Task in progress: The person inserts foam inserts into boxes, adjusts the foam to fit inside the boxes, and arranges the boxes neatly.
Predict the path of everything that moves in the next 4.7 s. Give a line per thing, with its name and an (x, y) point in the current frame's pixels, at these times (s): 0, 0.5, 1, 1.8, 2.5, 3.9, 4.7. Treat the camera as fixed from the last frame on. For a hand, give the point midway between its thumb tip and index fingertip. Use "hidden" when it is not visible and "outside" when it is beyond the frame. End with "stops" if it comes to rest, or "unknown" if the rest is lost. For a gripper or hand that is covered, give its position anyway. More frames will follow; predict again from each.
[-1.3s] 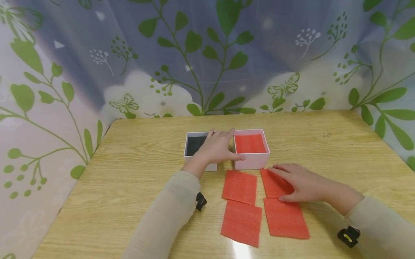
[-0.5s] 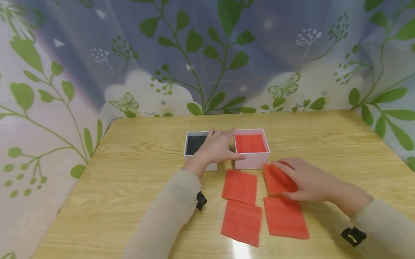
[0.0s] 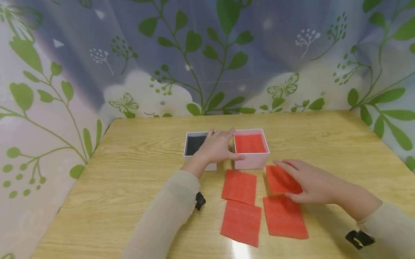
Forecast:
red foam sheet: (283, 181) (285, 177) (287, 171) (270, 149) (253, 140) (249, 141) (249, 141)
right hand: (276, 176) (278, 173) (281, 166) (266, 145) (247, 136) (243, 138) (242, 140)

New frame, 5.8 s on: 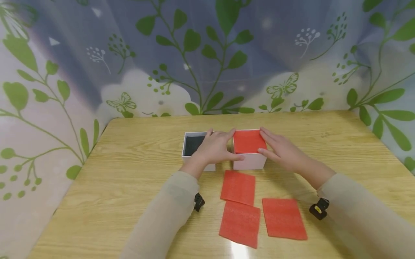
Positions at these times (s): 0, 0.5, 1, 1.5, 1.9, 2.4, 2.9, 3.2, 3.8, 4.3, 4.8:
right hand: (256, 140) (258, 139) (259, 141) (251, 144) (237, 157) (237, 157) (235, 156) (234, 155) (233, 153) (243, 149) (251, 149)

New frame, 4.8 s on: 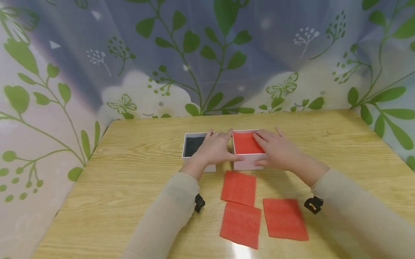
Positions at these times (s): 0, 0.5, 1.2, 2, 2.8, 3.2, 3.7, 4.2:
right hand: (251, 149) (256, 150) (261, 153) (262, 154) (256, 152) (246, 153) (233, 152) (235, 158)

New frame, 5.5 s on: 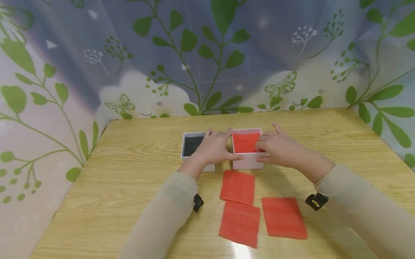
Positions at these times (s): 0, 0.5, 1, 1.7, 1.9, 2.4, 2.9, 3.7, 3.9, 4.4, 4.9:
right hand: (257, 157) (254, 151) (252, 151) (232, 151) (232, 151) (235, 157) (255, 155) (259, 157) (259, 157) (262, 158) (265, 167)

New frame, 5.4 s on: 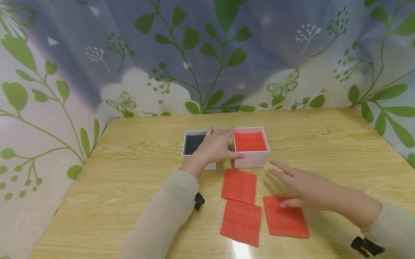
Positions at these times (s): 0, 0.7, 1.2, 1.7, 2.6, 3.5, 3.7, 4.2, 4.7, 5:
red foam sheet: (285, 217) (285, 216) (285, 216) (282, 208) (278, 205) (277, 189) (277, 182) (276, 165) (267, 149) (261, 142)
right hand: (270, 185) (271, 207) (271, 208) (270, 204) (270, 200) (271, 185) (271, 179) (271, 162) (262, 147) (257, 140)

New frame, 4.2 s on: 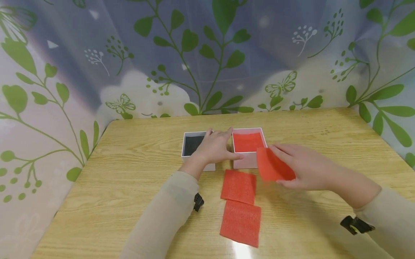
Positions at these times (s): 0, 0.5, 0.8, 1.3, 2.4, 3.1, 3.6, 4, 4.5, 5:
red foam sheet: (275, 165) (266, 149) (260, 142) (252, 140) stops
right hand: (269, 162) (261, 148) (255, 141) (247, 137) (242, 137) (242, 137) (257, 144) (265, 155) stops

